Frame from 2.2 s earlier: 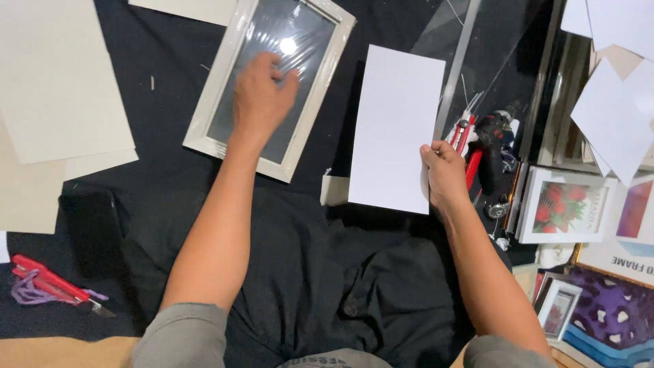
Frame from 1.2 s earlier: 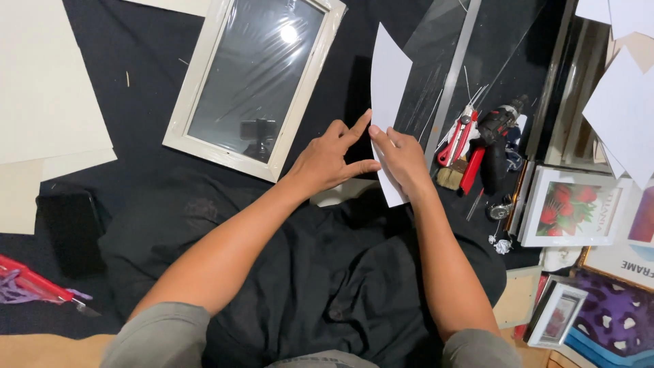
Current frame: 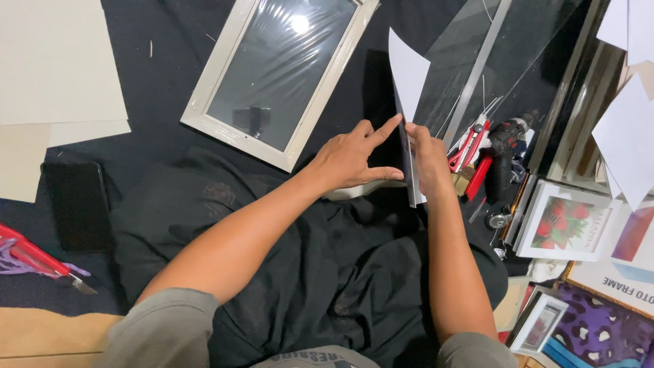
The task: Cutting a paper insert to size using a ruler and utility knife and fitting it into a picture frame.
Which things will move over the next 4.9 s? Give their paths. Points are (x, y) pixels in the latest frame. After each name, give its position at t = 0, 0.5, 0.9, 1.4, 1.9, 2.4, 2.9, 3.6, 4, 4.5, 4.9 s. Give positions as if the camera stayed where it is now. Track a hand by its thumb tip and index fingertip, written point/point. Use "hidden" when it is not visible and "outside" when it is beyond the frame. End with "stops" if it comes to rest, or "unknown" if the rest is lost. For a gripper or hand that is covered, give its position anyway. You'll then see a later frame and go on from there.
white paper sheet: (408, 110) (404, 100) (401, 102) (425, 94) (437, 107) (446, 123) (441, 133) (427, 100) (411, 91) (417, 100) (424, 101)
steel ruler: (478, 67) (478, 67) (478, 67) (478, 67) (478, 67) (478, 67) (478, 67) (478, 67) (470, 101) stops
left hand: (403, 178)/(396, 116) (365, 133)/(359, 111) (364, 139)/(360, 116) (374, 121)/(361, 108) (434, 98)/(424, 110) (443, 87)/(436, 96) (469, 125)/(464, 98) (400, 61)/(388, 82) (385, 72)/(382, 62) (388, 71)/(390, 67) (399, 85)/(389, 67)
right hand: (408, 125)/(402, 136) (416, 139)/(442, 116) (417, 144)/(439, 112) (417, 144)/(439, 110) (401, 153)/(424, 117) (436, 175)/(432, 147) (467, 157)/(451, 147) (488, 133)/(481, 137) (440, 160)/(458, 149) (442, 160)/(459, 150) (447, 163)/(463, 147)

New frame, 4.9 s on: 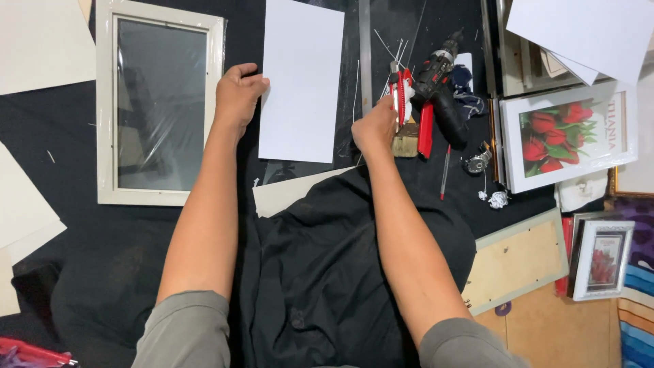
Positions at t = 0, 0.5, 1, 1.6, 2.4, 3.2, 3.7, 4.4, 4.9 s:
white paper sheet: (300, 82) (303, 70) (296, 69) stops
steel ruler: (365, 58) (339, 63) (327, 76) (327, 76) (325, 72) (324, 80) stops
red utility knife: (396, 96) (396, 96) (397, 91) (420, 87) (344, 128) (349, 115) stops
left hand: (264, 80)/(255, 67) (258, 78)/(255, 62) (256, 71)/(254, 57) (301, 129)/(293, 85) (310, 110)/(316, 68) (321, 112)/(326, 55) (322, 107)/(331, 53) stops
right hand: (367, 128)/(380, 105) (331, 130)/(342, 124) (390, 100)/(411, 96) (422, 95)/(432, 93) (331, 145)/(348, 137) (321, 146)/(365, 128) (320, 149)/(363, 129) stops

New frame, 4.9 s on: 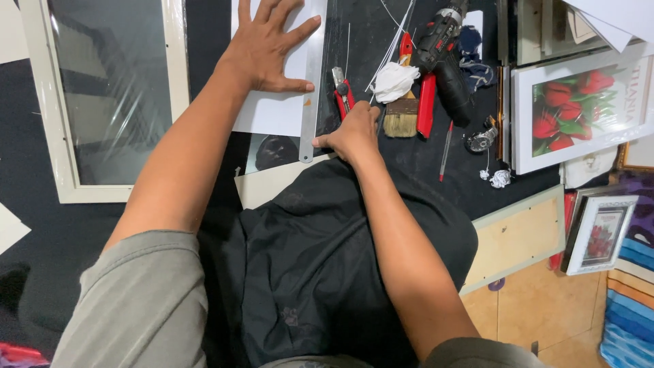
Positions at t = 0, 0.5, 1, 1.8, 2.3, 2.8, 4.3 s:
red utility knife: (342, 96) (342, 96) (342, 96) (342, 96) (342, 96) (342, 96) (365, 63)
left hand: (313, 88)/(320, 16) (313, 88)/(319, 17) (314, 90)/(318, 18) (313, 90)/(318, 17) (314, 90)/(317, 17) (313, 90)/(317, 17) (306, 107)/(322, 0)
right hand: (311, 142)/(358, 109) (311, 142)/(358, 109) (312, 143)/(358, 109) (308, 140)/(358, 109) (309, 141)/(357, 110) (311, 145)/(356, 110) (360, 66)/(359, 58)

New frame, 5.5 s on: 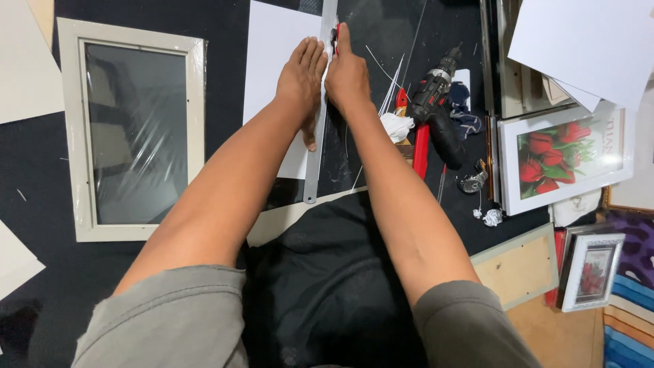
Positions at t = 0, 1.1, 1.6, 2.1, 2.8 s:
red utility knife: (336, 41) (327, 123) (321, 156) (322, 157) (322, 168)
left hand: (313, 147)/(328, 56) (311, 153)/(320, 78) unknown
right hand: (336, 55)/(344, 24) (328, 136)/(334, 106) (315, 172)/(328, 135) stops

